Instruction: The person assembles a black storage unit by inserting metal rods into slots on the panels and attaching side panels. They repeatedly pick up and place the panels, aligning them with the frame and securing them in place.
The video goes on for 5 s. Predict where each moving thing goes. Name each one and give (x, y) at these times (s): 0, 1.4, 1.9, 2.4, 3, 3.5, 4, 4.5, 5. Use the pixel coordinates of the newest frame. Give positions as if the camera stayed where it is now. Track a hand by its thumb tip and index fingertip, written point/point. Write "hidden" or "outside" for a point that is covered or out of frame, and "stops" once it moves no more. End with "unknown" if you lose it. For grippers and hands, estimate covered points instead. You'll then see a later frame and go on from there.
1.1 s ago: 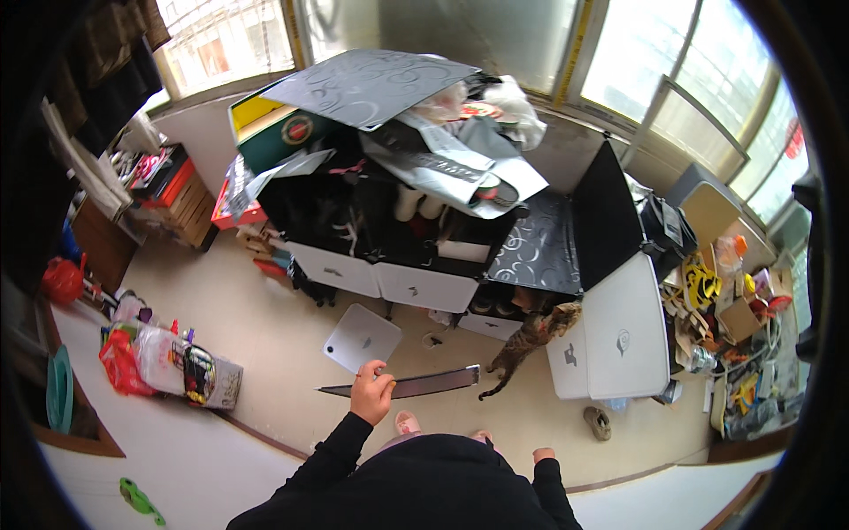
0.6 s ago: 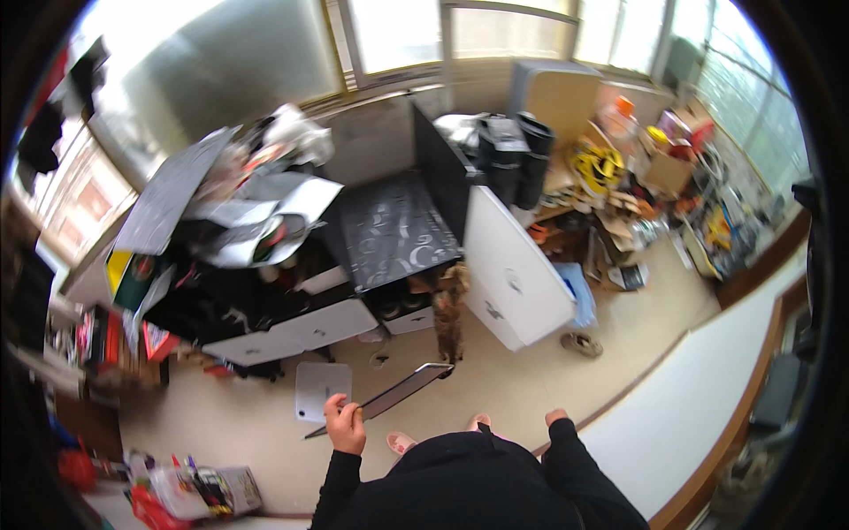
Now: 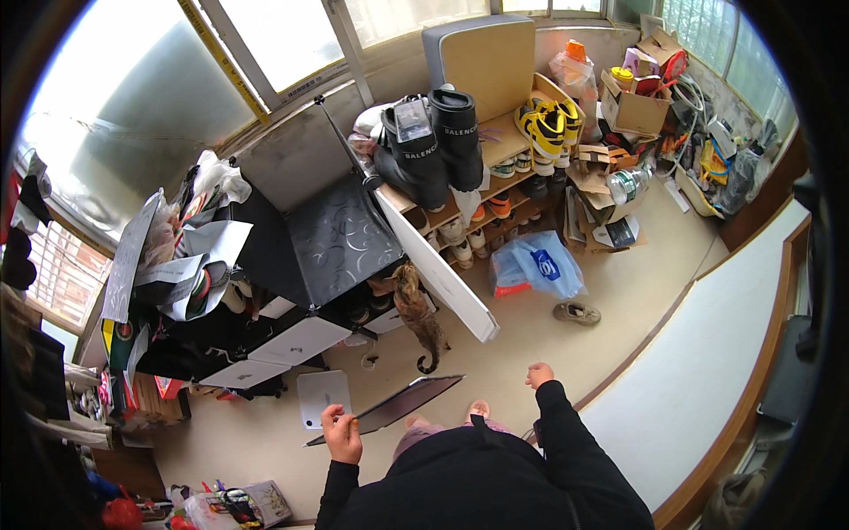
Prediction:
black plastic panel: (394, 405) (443, 445) (489, 425) (505, 406) (503, 409) (509, 393) (512, 377) (526, 334) (539, 263)
white wipe cloth: (466, 204) (477, 188) (475, 200) (485, 192) (488, 168) (497, 175) (496, 166) (494, 168) (487, 173)
left hand: (355, 421)/(353, 418) (429, 468)/(423, 467) (480, 472)/(475, 469) (500, 450)/(498, 448) (495, 445)/(494, 443) (505, 423)/(502, 420) (507, 407)/(505, 402) (522, 357)/(521, 354) (535, 278)/(534, 276)
right hand: (531, 372)/(529, 368) (473, 211)/(474, 194) (463, 215)/(464, 214) (476, 208)/(477, 208) (479, 200)/(478, 201) (482, 185)/(483, 186) (483, 175)/(487, 180) (493, 185)/(495, 186) (482, 191)/(483, 185)

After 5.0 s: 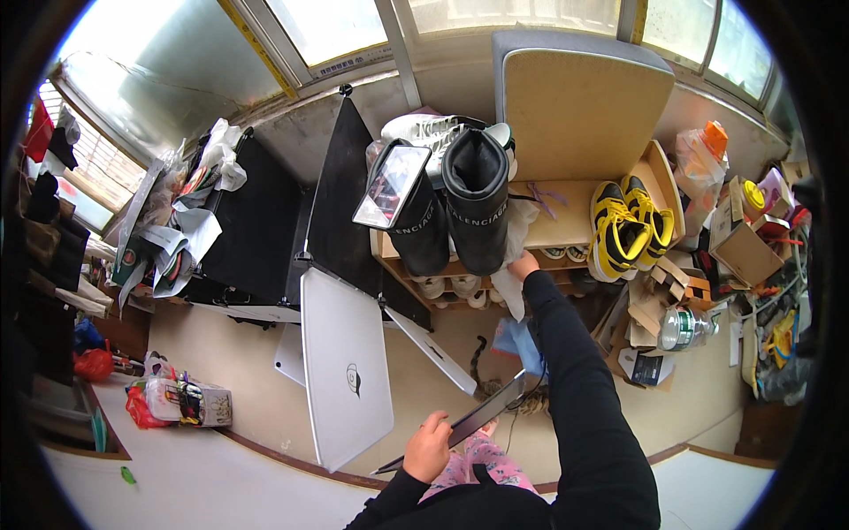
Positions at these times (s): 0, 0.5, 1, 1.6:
black plastic panel: (467, 421) (500, 371) (511, 341) (518, 323)
white wipe cloth: (512, 258) (513, 243) (515, 218) (518, 231)
left hand: (448, 434)/(448, 431) (492, 376)/(495, 369) (515, 302)/(510, 294) (505, 274)/(501, 272)
right hand: (507, 265)/(515, 255) (509, 258)/(510, 251) (510, 252)/(512, 247) (536, 235)/(532, 232)

